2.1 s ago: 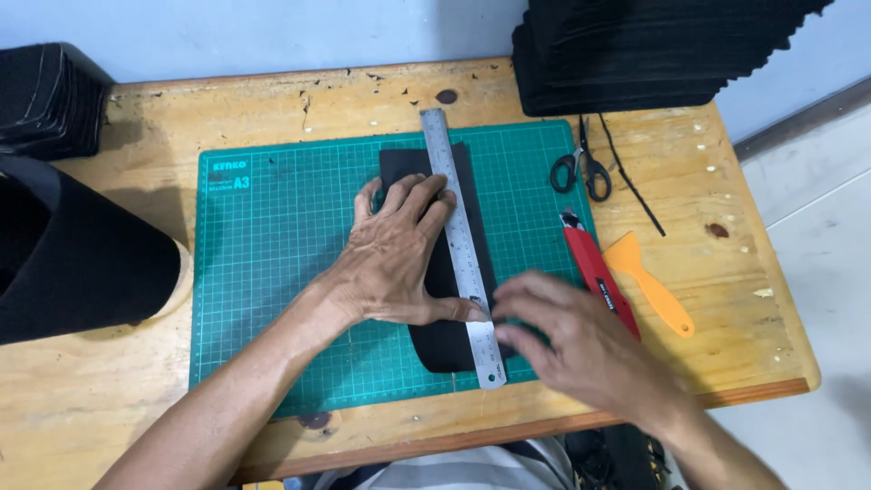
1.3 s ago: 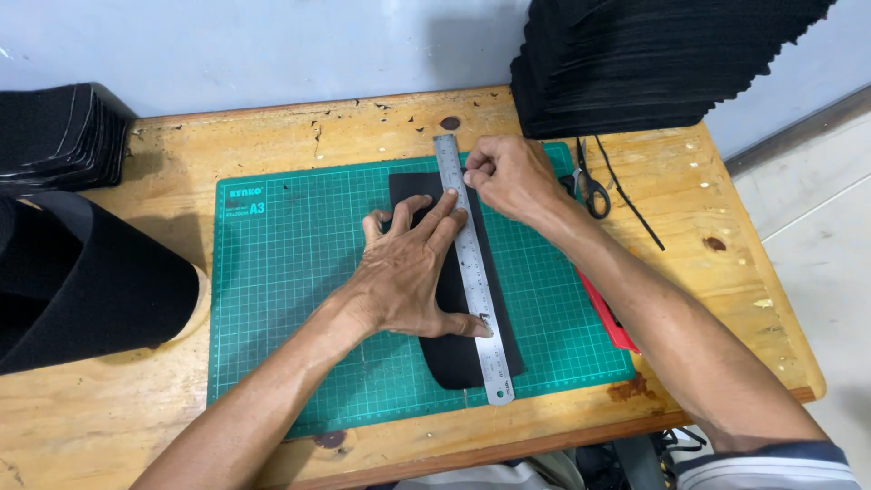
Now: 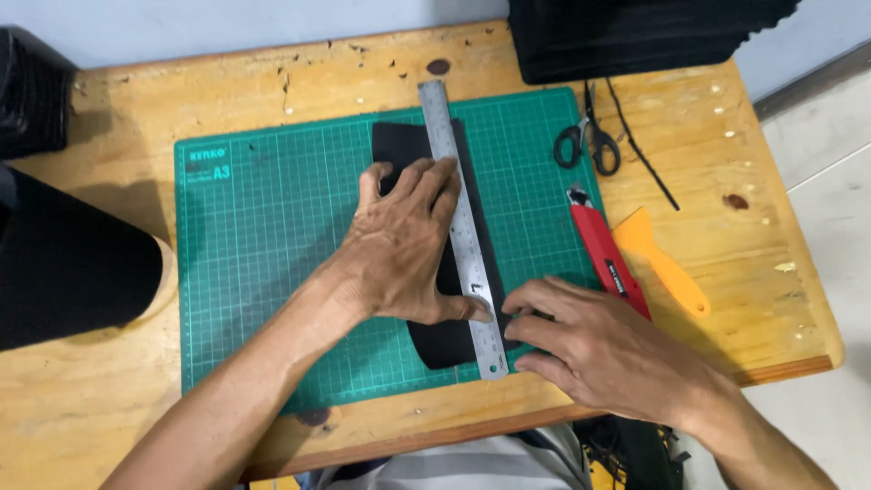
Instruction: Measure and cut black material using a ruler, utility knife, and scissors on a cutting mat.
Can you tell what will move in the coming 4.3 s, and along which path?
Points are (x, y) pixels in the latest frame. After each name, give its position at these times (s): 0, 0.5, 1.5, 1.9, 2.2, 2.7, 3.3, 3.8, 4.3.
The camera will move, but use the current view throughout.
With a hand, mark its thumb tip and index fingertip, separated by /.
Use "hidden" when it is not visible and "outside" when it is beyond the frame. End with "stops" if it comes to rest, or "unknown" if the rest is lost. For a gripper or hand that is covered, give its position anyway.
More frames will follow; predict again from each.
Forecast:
left hand: (487, 320)/(456, 176) (492, 328)/(460, 174) (479, 311)/(460, 175) (485, 313)/(460, 175) (486, 312)/(460, 174) (481, 317)/(457, 188) (481, 312)/(462, 184) (485, 320)/(460, 193) (485, 322)/(462, 197)
right hand: (512, 361)/(514, 342) (507, 328)/(513, 332) (499, 331)/(492, 330) (490, 193)/(493, 205) (454, 125)/(454, 129) (459, 121)/(460, 130) (473, 188)/(468, 193) (511, 337)/(529, 348) (507, 335)/(520, 337)

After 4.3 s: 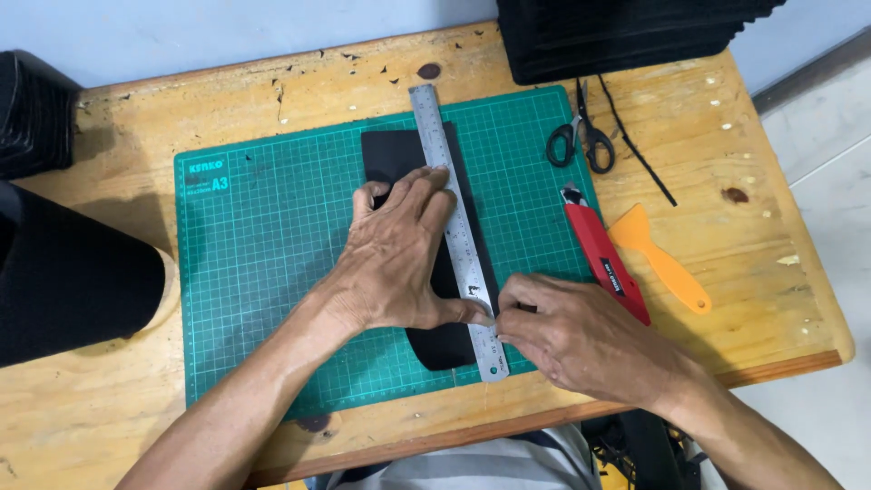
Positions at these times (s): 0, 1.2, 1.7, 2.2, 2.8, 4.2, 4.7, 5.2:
red utility knife: (602, 256) (662, 258) (534, 167) (497, 156) (485, 169) (470, 189) (473, 196) (476, 221)
right hand: (500, 337)/(513, 339) (654, 264)/(630, 234) (494, 167)/(493, 129) (472, 153)/(467, 125) (456, 164)/(453, 130) (442, 187)/(440, 152) (446, 191)/(444, 157) (451, 210)/(445, 184)

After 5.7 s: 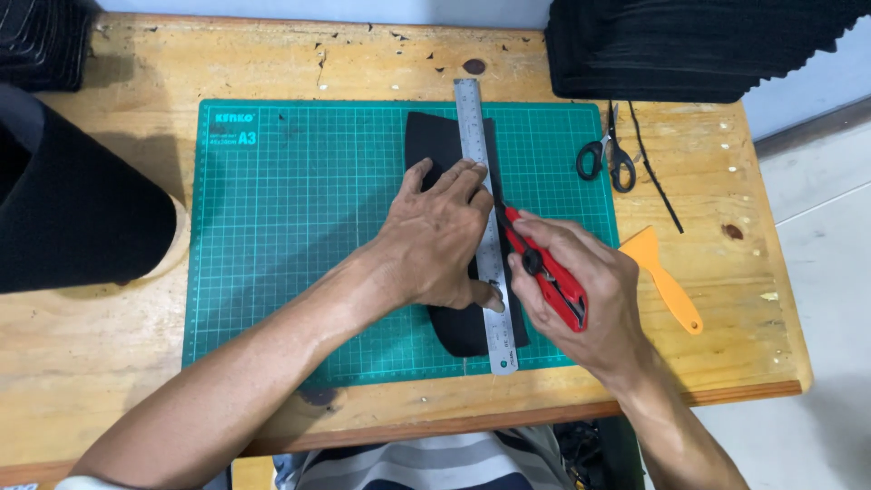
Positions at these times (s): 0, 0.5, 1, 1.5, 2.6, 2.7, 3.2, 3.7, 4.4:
black material panel: (471, 267) (457, 313) (457, 315) (454, 314) (459, 323) stops
steel ruler: (489, 229) (491, 233) (491, 246) (491, 250) (491, 236) stops
red utility knife: (544, 268) (556, 330) (563, 375) (573, 428) (550, 166) (548, 168) (532, 170) (542, 166) (528, 181)
right hand: (514, 257)/(512, 228) (523, 317)/(525, 283) (534, 351)/(529, 324) (536, 407)/(531, 366) (513, 155)/(524, 129) (512, 158)/(523, 132) (497, 161)/(507, 128) (507, 156)/(519, 132) (496, 171)/(499, 141)

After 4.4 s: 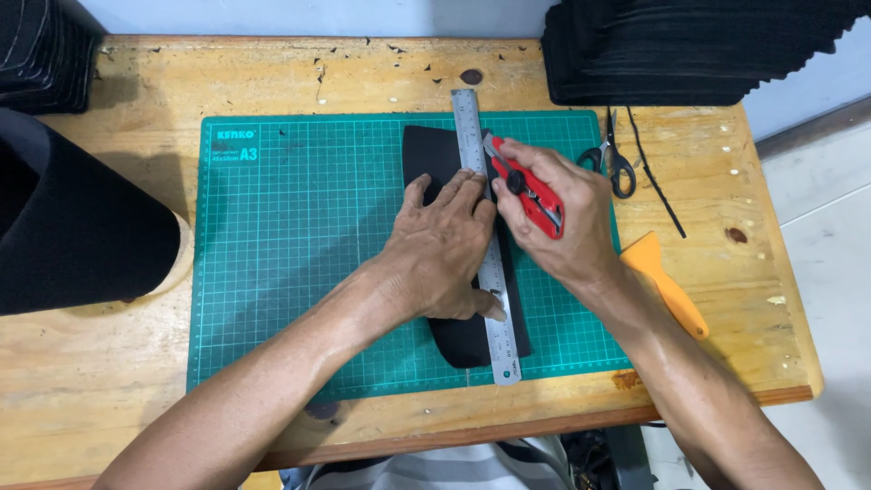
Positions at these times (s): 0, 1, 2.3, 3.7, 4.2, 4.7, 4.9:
black material panel: (459, 329) (456, 325) (468, 270) (432, 212) (473, 139) (493, 141) (484, 129)
steel ruler: (491, 242) (491, 247) (499, 243) (518, 198) (541, 277) stops
red utility knife: (525, 188) (553, 357) (600, 245) hidden hidden (614, 206) (614, 206)
left hand: (498, 311)/(486, 213) (503, 319)/(485, 208) (501, 317)/(484, 206) (412, 161)/(417, 140) (478, 198)/(448, 75) (455, 200)/(469, 161) (458, 191)/(466, 138)
right hand: (493, 178)/(495, 148) (517, 337)/(524, 297) (607, 267)/(561, 222) (494, 185)/(495, 179) (500, 186)/(506, 205) (502, 210)/(496, 222) (490, 208)/(491, 201)

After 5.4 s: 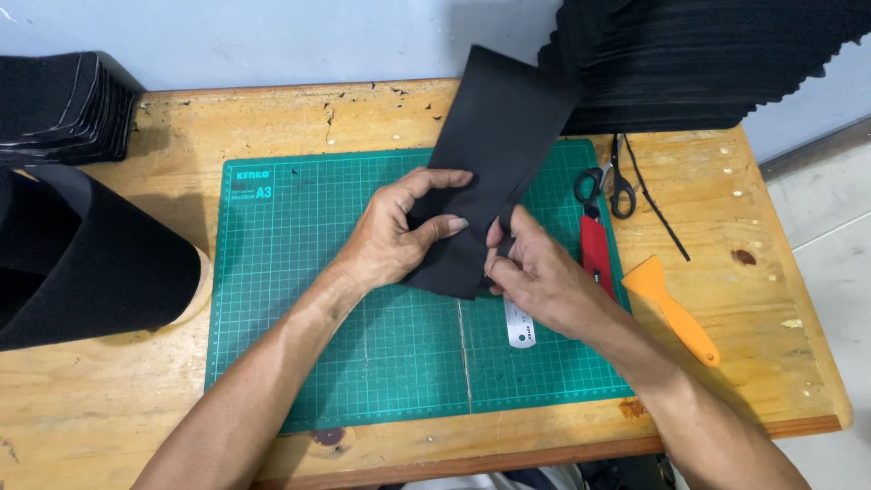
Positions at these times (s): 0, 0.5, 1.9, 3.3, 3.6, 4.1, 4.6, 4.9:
black material panel: (487, 170) (492, 189) (448, 291) (376, 357) (375, 356) (394, 340) (430, 309) (426, 291)
black offcut strip: (490, 272) (496, 278) (548, 344) (568, 385) (613, 386) (683, 275) (573, 221) (564, 211)
left hand: (461, 222)/(470, 177) (469, 243)/(473, 195) (450, 287)/(475, 219) (438, 315)/(441, 299) (443, 318)/(444, 305) (436, 281)/(436, 269) (431, 265)/(426, 236) (408, 251)/(412, 203)
right hand: (493, 263)/(488, 243) (526, 216)/(534, 220) (530, 296)/(493, 281) (535, 312)/(506, 335) (572, 304)/(539, 338) (702, 217)/(710, 209) (581, 237)/(601, 235) (582, 246)/(574, 250)

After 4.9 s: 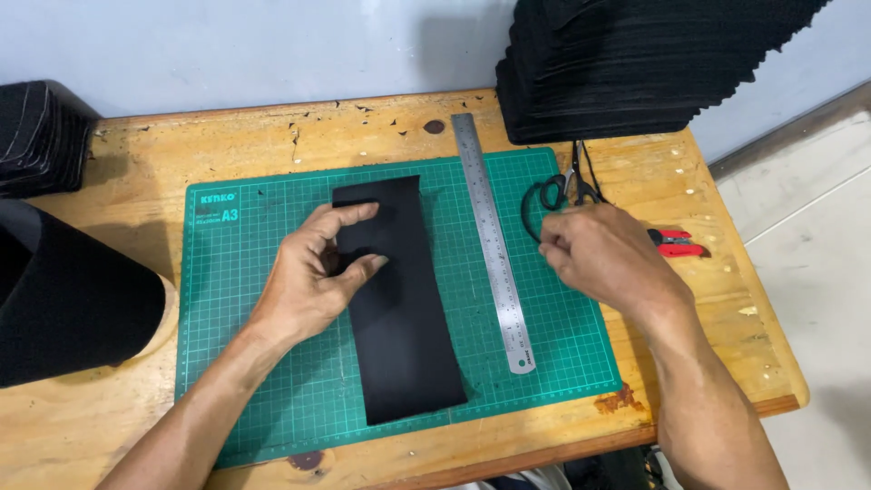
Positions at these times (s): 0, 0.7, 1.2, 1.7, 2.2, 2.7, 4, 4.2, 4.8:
black material panel: (397, 302) (393, 294) (395, 289) (393, 286) (397, 290) (380, 287) (333, 245) (334, 245) (220, 174)
black offcut strip: (527, 215) (723, 443) hidden hidden hidden hidden hidden hidden hidden
long thin black scrap: (595, 177) (595, 177) (614, 204) (726, 321) (735, 349) hidden hidden hidden hidden
short thin black scrap: hidden hidden hidden (605, 168) (606, 160) (779, 475) hidden hidden hidden
left hand: (376, 264)/(378, 215) (366, 260)/(352, 219) (369, 258)/(351, 217) (366, 260)/(346, 215) (368, 262)/(350, 219) (348, 253)/(340, 199) (309, 229)/(295, 190) (304, 226)/(302, 208) (192, 165)/(174, 144)
right hand: (547, 248)/(540, 253) (716, 274)/(704, 233) (632, 220)/(633, 212) (755, 327)/(780, 345) (649, 219)/(615, 178) (777, 445)/(796, 445) (582, 202)/(564, 188) (586, 192)/(573, 162) (576, 185)/(574, 165)

